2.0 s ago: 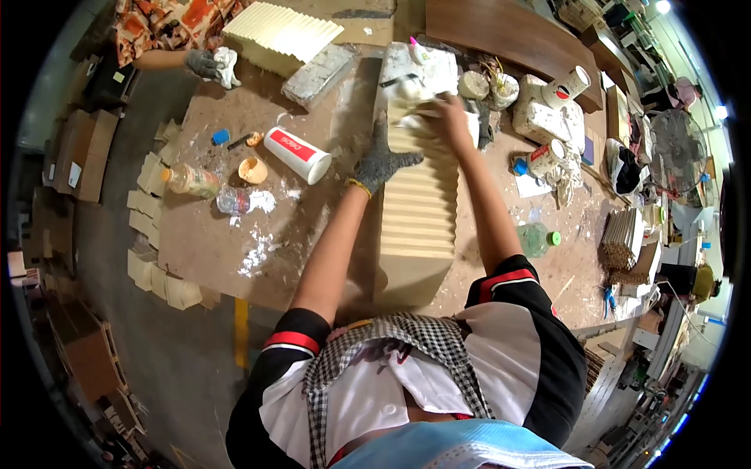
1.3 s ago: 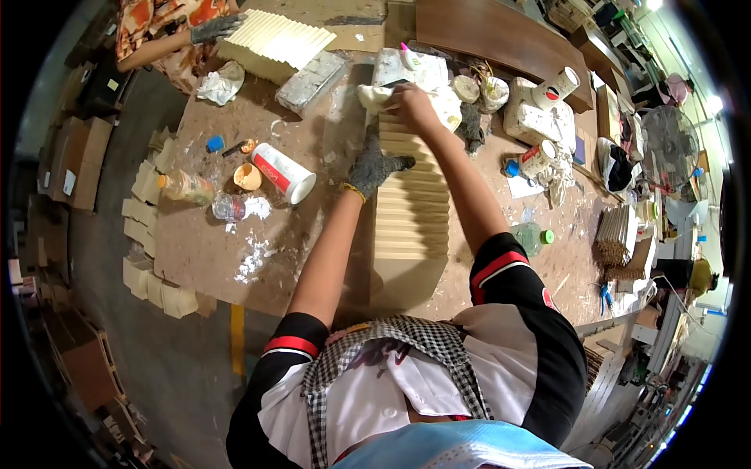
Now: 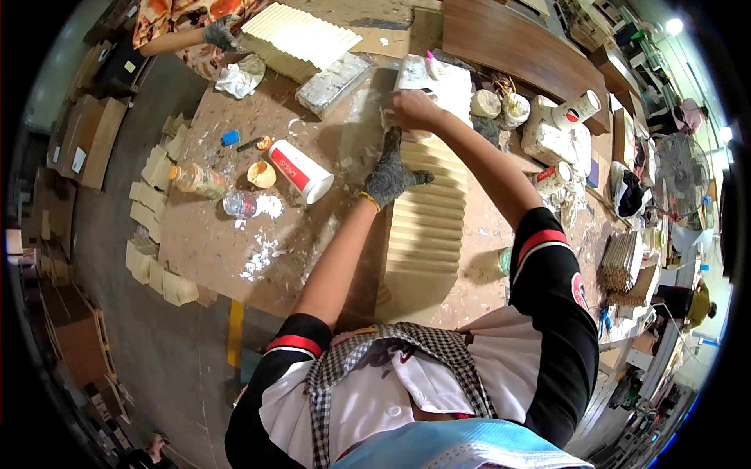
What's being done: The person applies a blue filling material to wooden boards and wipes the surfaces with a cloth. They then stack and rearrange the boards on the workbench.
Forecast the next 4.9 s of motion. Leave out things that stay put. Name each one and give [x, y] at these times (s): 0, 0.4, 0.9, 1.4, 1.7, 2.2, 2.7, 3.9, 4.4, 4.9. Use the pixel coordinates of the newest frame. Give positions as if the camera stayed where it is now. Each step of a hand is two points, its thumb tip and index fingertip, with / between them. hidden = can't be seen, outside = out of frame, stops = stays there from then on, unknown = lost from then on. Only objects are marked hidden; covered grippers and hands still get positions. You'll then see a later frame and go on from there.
white wiping cloth: [399, 121] [510, 147] [489, 166] [488, 162] [495, 195] [498, 212] stops
bunch of pale wooden boards: [422, 258] [422, 258] [422, 258] [422, 258] [422, 258] [422, 258] [422, 258] [381, 257] [371, 251] [384, 261]
left hand: [432, 179]/[394, 125] [437, 158]/[409, 110] [436, 156]/[414, 113] [436, 155]/[413, 112] [436, 156]/[401, 104] [443, 155]/[409, 107] [445, 159]/[438, 132] [340, 248]/[361, 237] [334, 247]/[354, 235] [365, 265]/[377, 252]
right hand: [395, 116]/[398, 116] [467, 107]/[470, 109] [466, 139]/[463, 131] [478, 155]/[471, 145] [495, 172]/[493, 166] [485, 150]/[479, 141] [482, 281]/[485, 276] [384, 294]/[414, 240] [382, 301]/[396, 262] [406, 305]/[433, 250]

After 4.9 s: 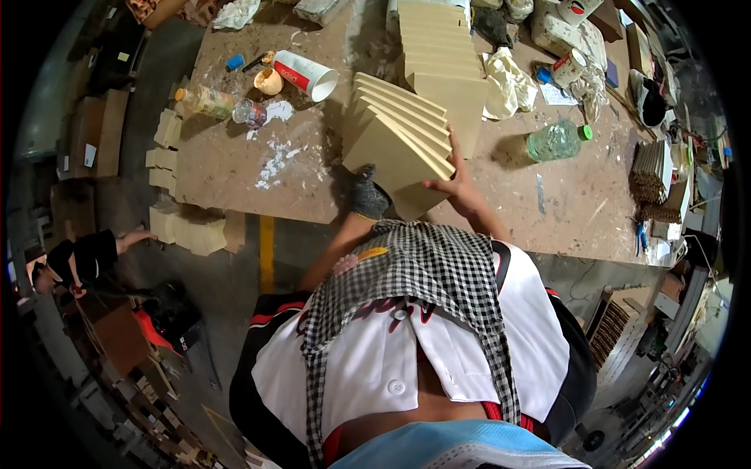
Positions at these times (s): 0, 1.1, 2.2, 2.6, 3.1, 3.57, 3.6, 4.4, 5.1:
bunch of pale wooden boards: [397, 138] [416, 155] [410, 198] [418, 199] stops
bunch of pale wooden boards: [445, 69] [445, 69] [445, 69] [439, 89] [435, 83] [431, 100] [431, 101] [415, 126] [432, 144]
bunch of pale wooden boards: [433, 22] [433, 22] [433, 22] [433, 22] [433, 22] [433, 22] [433, 22] [433, 22] [427, 41]
left hand: [381, 160]/[393, 148] [384, 168]/[359, 116] [362, 212]/[344, 162] [352, 146]/[349, 117] [429, 132]/[390, 95] [430, 150]/[401, 106] [429, 152]/[400, 107] [367, 120]/[395, 113] [400, 159]/[377, 119]
right hand: [428, 187]/[450, 129] [442, 197]/[442, 180] [476, 127]/[488, 106] [436, 115]/[462, 86] [437, 129]/[457, 99] [443, 134]/[467, 93] [445, 137]/[473, 92] [432, 153]/[407, 102] [436, 57]/[438, 42]

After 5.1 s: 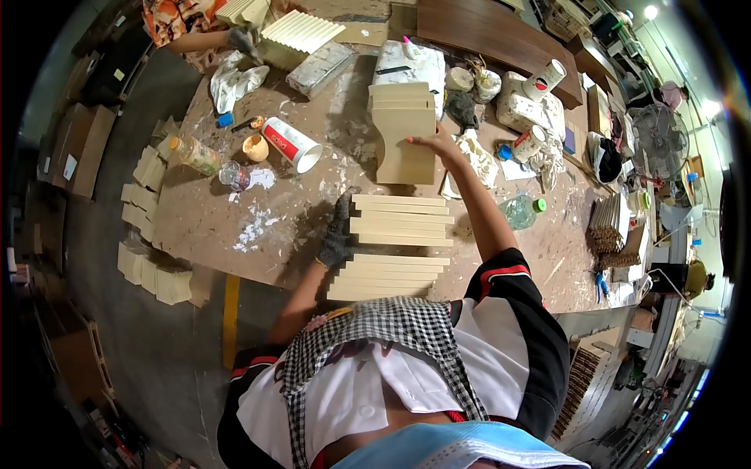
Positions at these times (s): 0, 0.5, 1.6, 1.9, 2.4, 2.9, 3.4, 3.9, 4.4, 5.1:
bunch of pale wooden boards: [388, 278] [388, 278] [388, 278] [388, 278] [388, 278] [383, 240] [380, 247] [395, 202] [396, 211] [401, 212]
bunch of pale wooden boards: [400, 220] hidden [400, 196] [410, 158] [403, 153] [405, 163] stops
bunch of pale wooden boards: [402, 123] [400, 104] [409, 118] stops
right hand: [409, 139]/[412, 124] [408, 127]/[411, 95] [449, 204]/[430, 194] [451, 166]/[438, 161] [454, 141]/[441, 136] [442, 222]/[434, 207] [399, 291]/[421, 238] [430, 216]/[449, 183] [460, 186]/[442, 172] [460, 121]/[442, 129]

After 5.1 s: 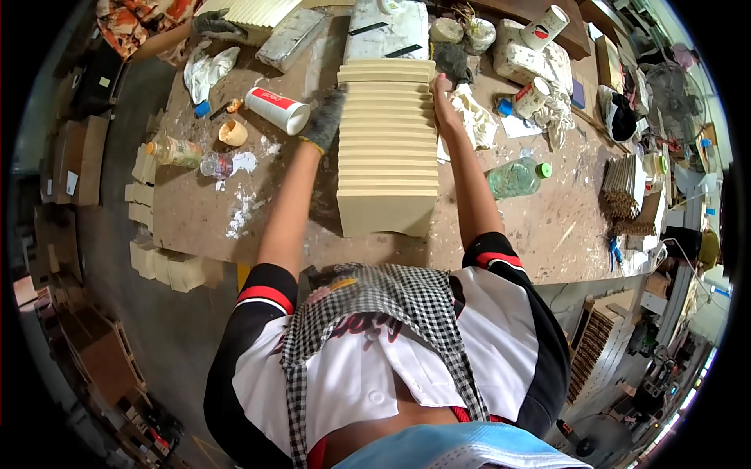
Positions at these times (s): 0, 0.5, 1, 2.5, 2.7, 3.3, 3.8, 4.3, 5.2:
white wiping cloth: [472, 118] [472, 118] [472, 118] [471, 148] [419, 101] [419, 80] [388, 74] [464, 116] [460, 136]
left hand: [334, 95]/[341, 87] [316, 137]/[320, 122] [349, 199]/[351, 184] [367, 207]/[354, 180] [370, 211]/[355, 183] [366, 212]/[357, 183] [372, 213]/[340, 176] [341, 203]/[352, 188] [340, 145]/[318, 125]
right hand: [445, 76]/[428, 86] [465, 114]/[447, 107] [449, 144]/[448, 127] [466, 144]/[477, 142] [409, 108]/[428, 94] [424, 88]/[426, 76] [364, 80]/[375, 64] [460, 112]/[472, 101] [478, 181]/[475, 172]

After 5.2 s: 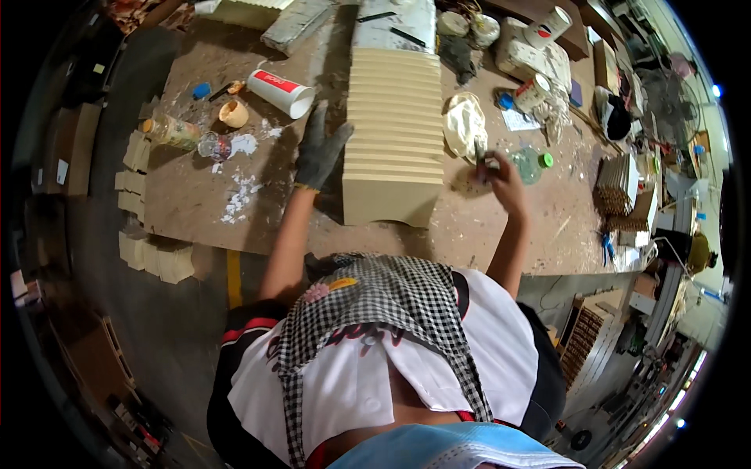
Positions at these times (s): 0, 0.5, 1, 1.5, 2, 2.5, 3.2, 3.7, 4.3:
left hand: [348, 125]/[325, 106] [378, 80]/[362, 63] stops
right hand: [481, 170]/[479, 161] [365, 40]/[365, 42] [361, 43]/[360, 43] [366, 41]/[366, 44] [364, 41]/[364, 42] [369, 43]/[368, 45] [376, 46]/[377, 47] [427, 45]/[427, 48] [445, 52]/[442, 54]

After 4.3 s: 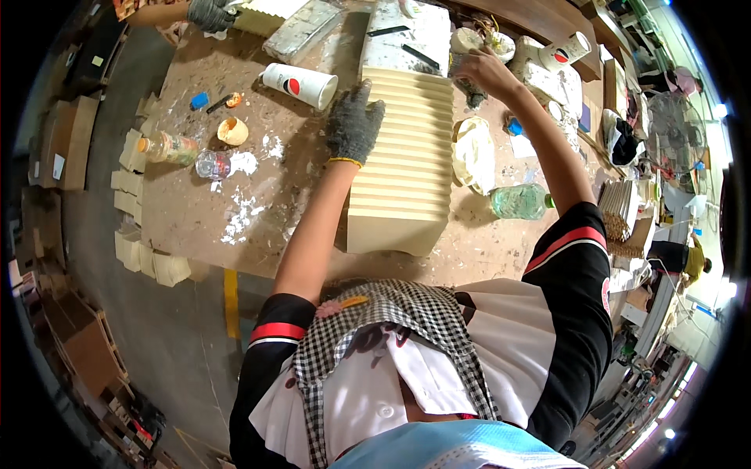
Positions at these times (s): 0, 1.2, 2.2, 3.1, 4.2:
left hand: [382, 105]/[368, 84] [391, 106]/[354, 88] [386, 116]/[342, 93] [395, 139]/[347, 110] [394, 136]/[347, 108]
right hand: [458, 74]/[455, 75] [370, 70]/[372, 68] [416, 78]/[412, 79] [466, 93]/[461, 94] [465, 99]/[460, 99]

